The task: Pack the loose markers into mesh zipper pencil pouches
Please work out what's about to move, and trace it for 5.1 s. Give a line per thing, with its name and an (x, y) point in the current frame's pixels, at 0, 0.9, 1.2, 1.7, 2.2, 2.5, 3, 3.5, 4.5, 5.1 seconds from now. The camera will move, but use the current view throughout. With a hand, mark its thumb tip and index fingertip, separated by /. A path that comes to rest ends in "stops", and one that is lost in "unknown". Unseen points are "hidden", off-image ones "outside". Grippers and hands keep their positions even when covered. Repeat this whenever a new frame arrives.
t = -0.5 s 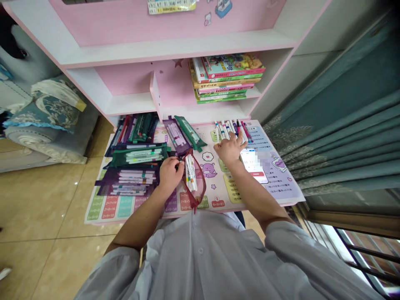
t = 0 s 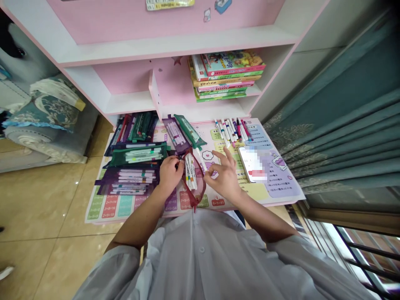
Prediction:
red mesh zipper pouch: (194, 178) (192, 179) (194, 178) (193, 178) (190, 173) (196, 170) (202, 168) (189, 170) stops
white marker: (201, 162) (193, 171) (196, 174) hidden hidden hidden hidden hidden hidden hidden
left hand: (181, 161)/(180, 166) (181, 161)/(181, 165) (181, 161)/(182, 164) (181, 161)/(182, 165) (181, 164)/(180, 166) (183, 163)/(182, 165) (189, 158)/(191, 160) (219, 161)/(216, 163) (205, 159)/(209, 162) (215, 163)/(215, 167)
right hand: (209, 172)/(210, 177) (196, 178)/(199, 183) (201, 159)/(198, 158) (194, 151)/(189, 150) (209, 157)/(208, 158) (218, 163)/(218, 164) (219, 163)/(218, 163) (221, 165)/(218, 165) stops

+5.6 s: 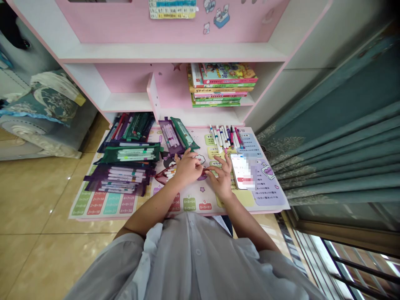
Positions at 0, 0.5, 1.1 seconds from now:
left hand: (201, 166)/(201, 172) (197, 168)/(198, 172) (192, 167)/(193, 171)

